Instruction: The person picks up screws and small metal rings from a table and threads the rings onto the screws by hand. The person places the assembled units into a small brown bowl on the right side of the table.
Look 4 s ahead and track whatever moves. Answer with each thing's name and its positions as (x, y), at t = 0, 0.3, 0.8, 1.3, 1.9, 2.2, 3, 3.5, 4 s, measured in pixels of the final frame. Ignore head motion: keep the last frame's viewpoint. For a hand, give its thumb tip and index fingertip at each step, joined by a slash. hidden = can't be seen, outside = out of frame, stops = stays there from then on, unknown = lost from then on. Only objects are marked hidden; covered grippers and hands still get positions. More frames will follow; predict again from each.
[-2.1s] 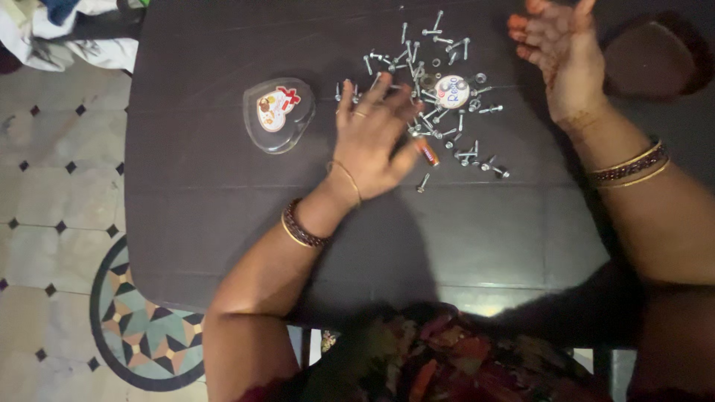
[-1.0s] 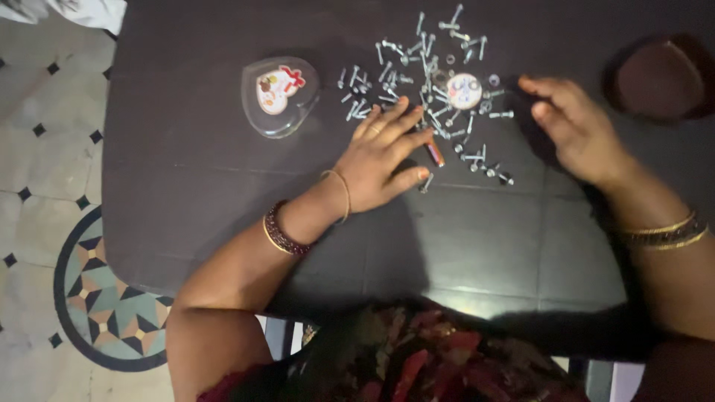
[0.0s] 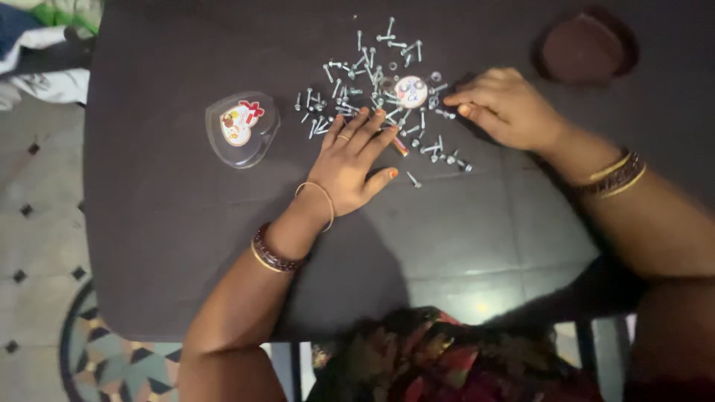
silver screw: (445, 113) (438, 119) (413, 112) (399, 147) (396, 145) (392, 144) (391, 144) (393, 140) hidden
left hand: (393, 174)/(393, 129) (387, 165)/(390, 130) (401, 157)/(390, 126) (398, 155)/(395, 140) (395, 152)/(390, 139) (395, 151)/(387, 142) (395, 155)/(382, 143) (393, 149)/(382, 141) (471, 311)/(502, 307)
right hand: (461, 113)/(449, 104) (448, 128)/(444, 117) (423, 120)/(427, 115) (427, 122)/(408, 126) (413, 148)/(413, 143) (404, 139)/(399, 140) (408, 143)/(401, 133) (407, 148)/(399, 137) unknown

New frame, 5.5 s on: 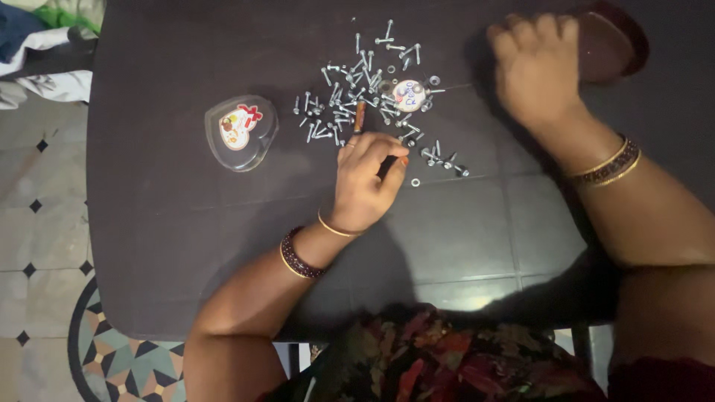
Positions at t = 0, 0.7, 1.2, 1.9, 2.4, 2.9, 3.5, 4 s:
silver screw: hidden (405, 136) (398, 147) (504, 42) (512, 45) stops
silver screw: hidden hidden hidden hidden hidden (417, 142) (400, 142) (406, 146)
left hand: (401, 163)/(402, 153) (398, 159)/(399, 132) (398, 156)/(396, 143) (408, 164)/(413, 153) (375, 150)/(390, 136) (393, 160)/(398, 145) (394, 151)/(393, 137) (399, 151)/(397, 136)
right hand: (503, 64)/(493, 42) (421, 140)/(417, 131) (422, 150)/(410, 142) (530, 46)/(520, 47) (466, 116)/(456, 107) (422, 148)/(417, 135) (418, 152)/(412, 134) (421, 142)/(407, 123)

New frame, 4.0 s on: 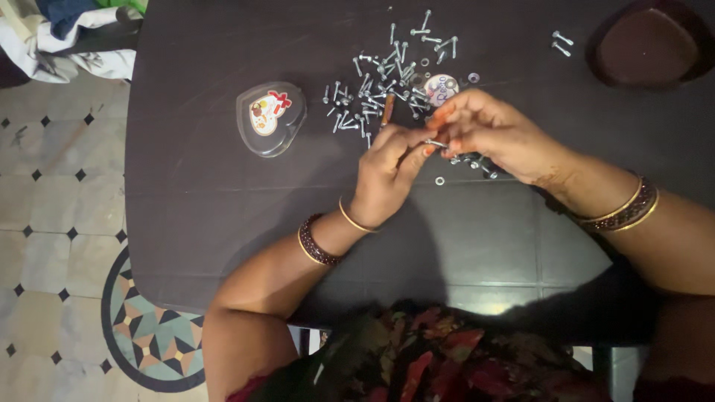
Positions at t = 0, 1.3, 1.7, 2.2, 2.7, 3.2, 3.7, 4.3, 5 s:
silver screw: (436, 143) hidden (552, 43) stops
thin metal nail: hidden hidden (468, 99) (472, 111) (432, 152) (486, 113) (540, 74) stops
silver screw with washer: hidden hidden hidden hidden hidden hidden (427, 139) (424, 130) (416, 151)
left hand: (430, 147)/(429, 131) (497, 285)/(524, 283) (394, 178)/(409, 160) (409, 168)/(419, 146) (436, 164)/(432, 174) (409, 151)/(411, 137) (408, 159)/(418, 141) (406, 152)/(417, 128) (414, 160)/(415, 141)
right hand: (453, 139)/(440, 119) (571, 64)/(565, 57) (472, 120)/(471, 104) (482, 123)/(487, 111) (434, 159)/(428, 148) (564, 84)/(567, 74) (470, 110)/(470, 96) (433, 137)/(438, 126) (431, 157)/(428, 150)

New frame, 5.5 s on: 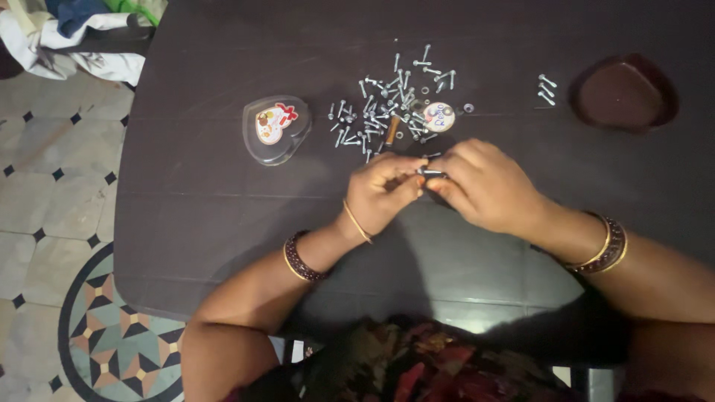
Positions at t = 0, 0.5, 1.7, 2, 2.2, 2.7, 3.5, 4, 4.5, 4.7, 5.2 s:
silver screw with washer: (431, 172) (423, 176) (426, 182) stops
right hand: (441, 185)/(443, 176) (433, 187)/(437, 175) (441, 190)/(443, 184) (439, 182)/(439, 190) (439, 192)/(445, 185) (437, 191)/(436, 180) (440, 178)/(436, 183) (440, 187)/(437, 190) (440, 188)/(441, 187) stops

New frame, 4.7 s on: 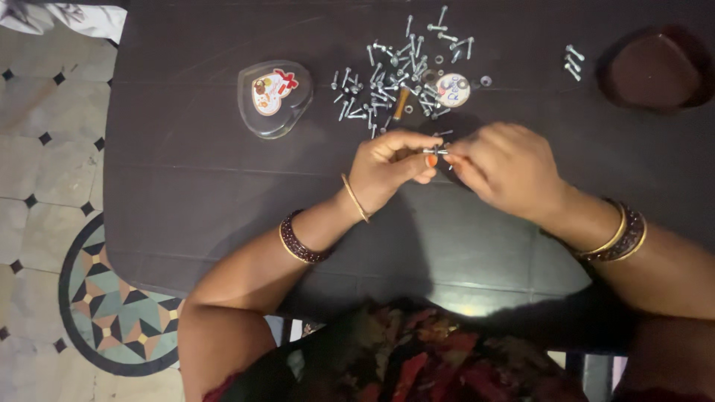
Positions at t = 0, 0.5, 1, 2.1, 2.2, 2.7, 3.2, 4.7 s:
silver screw with washer: (435, 151) (441, 152) (442, 151) (440, 153) (435, 143) (436, 141) (456, 147) (420, 150)
left hand: (431, 159)/(439, 139) (431, 162)/(439, 142) (432, 163)/(442, 145) (433, 162)/(442, 146) (429, 156)/(438, 141) (430, 156)/(434, 146) (428, 153)/(430, 154) (425, 149)/(429, 133)
right hand: (456, 161)/(459, 154) (457, 160)/(456, 153) (456, 157)/(456, 152) (452, 154)/(450, 161) (452, 158)/(456, 152) (448, 165)/(450, 143) (473, 161)/(473, 150) (500, 68)/(491, 56)

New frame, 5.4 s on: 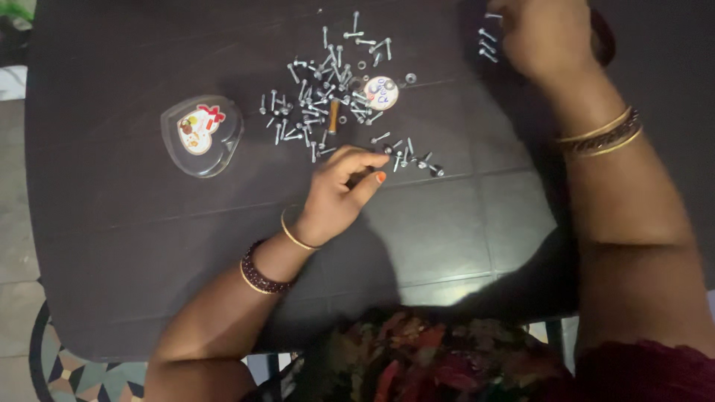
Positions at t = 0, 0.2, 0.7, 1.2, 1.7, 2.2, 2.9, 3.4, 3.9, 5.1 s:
silver screw with washer: (494, 16) (492, 40) (519, 93) stops
silver screw: hidden hidden hidden hidden (368, 140) (366, 153) (361, 152) (365, 153) (360, 153) (367, 153)
left hand: (381, 176)/(384, 157) (383, 176)/(386, 160) (377, 175)/(383, 162) (373, 174)/(380, 164) (361, 160)/(354, 139) (362, 161)/(356, 150) (361, 161)/(352, 151) (359, 164)/(353, 152) (356, 161)/(354, 148) (359, 160)/(358, 149)
right hand: (511, 18)/(497, 14) (512, 30)/(503, 26) (537, 62)/(522, 40) (384, 87)/(358, 67) (380, 138)/(367, 128) (377, 139)/(368, 135) (370, 151)/(363, 141) (373, 139)/(367, 141) (372, 145)/(360, 142) (373, 135)/(365, 146)

